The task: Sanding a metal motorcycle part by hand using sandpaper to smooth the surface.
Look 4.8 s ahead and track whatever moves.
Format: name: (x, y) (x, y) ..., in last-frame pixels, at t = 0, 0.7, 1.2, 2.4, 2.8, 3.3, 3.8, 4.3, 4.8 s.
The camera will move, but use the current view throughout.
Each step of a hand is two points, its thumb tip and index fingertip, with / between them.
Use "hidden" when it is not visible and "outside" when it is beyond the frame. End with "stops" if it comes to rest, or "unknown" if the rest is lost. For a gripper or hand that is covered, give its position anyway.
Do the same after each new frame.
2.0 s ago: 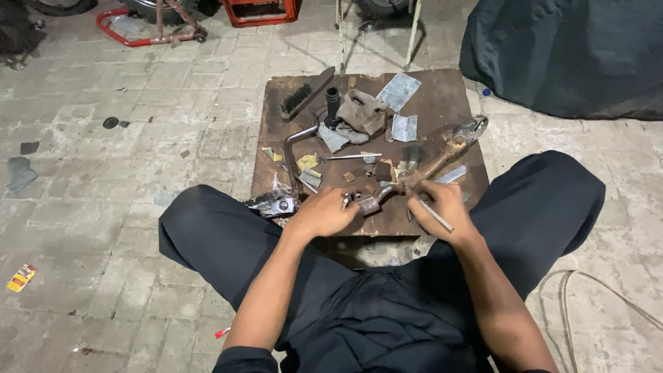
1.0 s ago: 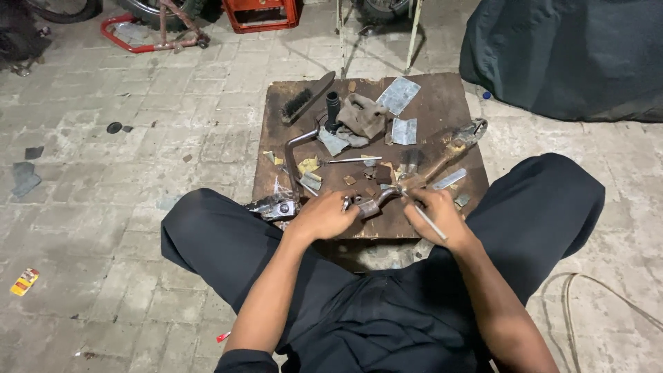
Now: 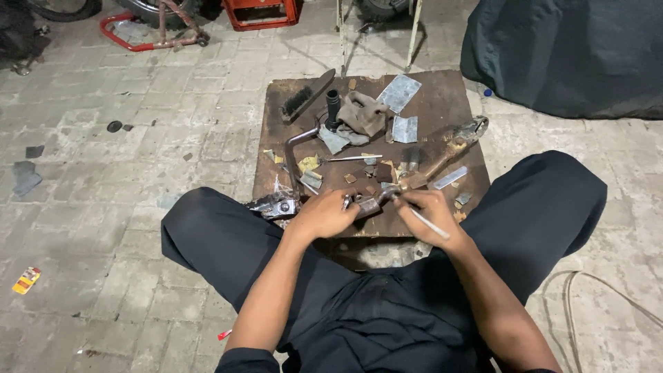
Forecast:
thin metal rod with sandpaper: (425, 220) (453, 205) (452, 205) (444, 211) (436, 214) (441, 213) (442, 209) (438, 215) (451, 206)
right hand: (400, 203)/(407, 219) (433, 190)/(433, 202) (431, 190)/(432, 205) (422, 188)/(427, 211) (416, 192)/(423, 214) (421, 189)/(426, 209) (426, 185)/(431, 203) (415, 198)/(420, 210) (431, 185)/(432, 188)

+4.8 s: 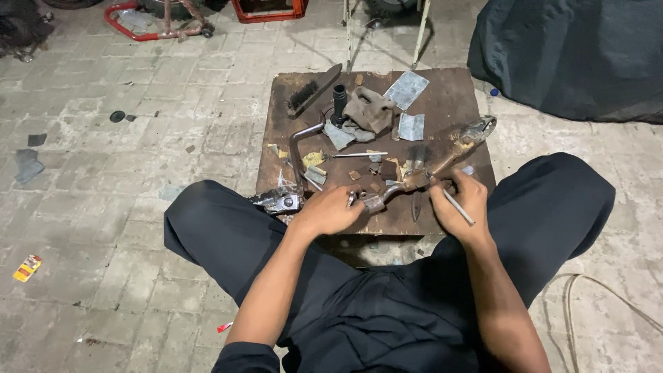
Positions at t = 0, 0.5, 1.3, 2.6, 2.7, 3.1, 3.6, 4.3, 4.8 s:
thin metal rod with sandpaper: (456, 205) (455, 205) (449, 203) (458, 206) (451, 205) (453, 207) (453, 203) (441, 215) (443, 211)
right hand: (436, 184)/(437, 186) (433, 181)/(436, 179) (426, 187)/(441, 192) (430, 183)/(437, 188) (423, 186)/(429, 190) (425, 188)/(429, 195) (427, 187)/(431, 196) (406, 206)/(411, 215) (405, 195)/(406, 200)

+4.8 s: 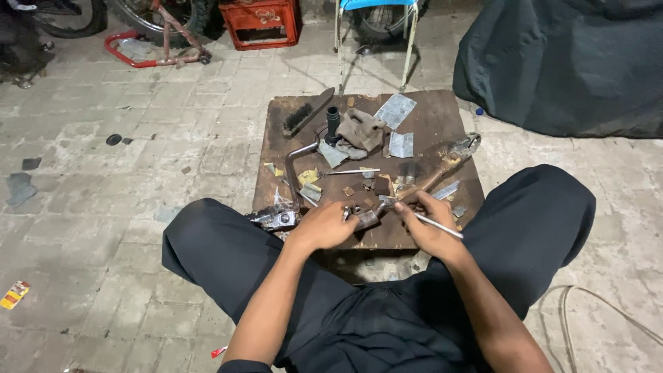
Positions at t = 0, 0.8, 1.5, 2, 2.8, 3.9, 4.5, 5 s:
thin metal rod with sandpaper: (435, 224) (428, 230) (434, 222) (439, 219) (452, 210) (434, 222) (423, 231) (432, 229)
right hand: (397, 209)/(399, 214) (396, 210)/(402, 214) (404, 204)/(409, 209) (410, 199)/(415, 211) (434, 187)/(436, 199) (410, 202)/(414, 213) (394, 220)/(399, 223) (396, 209)/(401, 217)

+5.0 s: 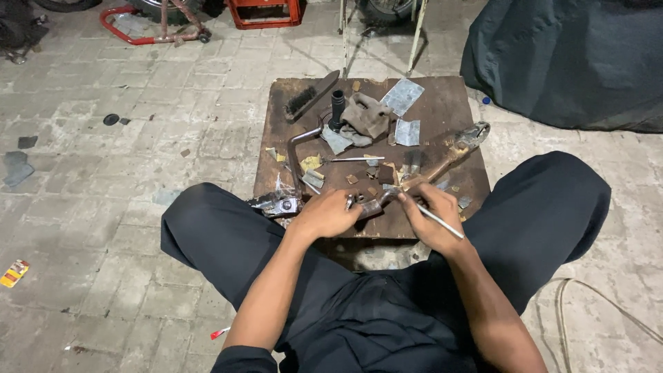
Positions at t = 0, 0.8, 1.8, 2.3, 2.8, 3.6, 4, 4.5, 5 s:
thin metal rod with sandpaper: (437, 219) (442, 216) (436, 216) (434, 220) (420, 228) (424, 224) (426, 226) stops
right hand: (401, 198)/(406, 206) (405, 197)/(410, 209) (409, 194)/(414, 208) (407, 196)/(413, 206) (402, 204)/(409, 208) (399, 212)/(410, 218) (397, 207)/(403, 217) (398, 202)/(409, 213) (402, 203)/(412, 214)

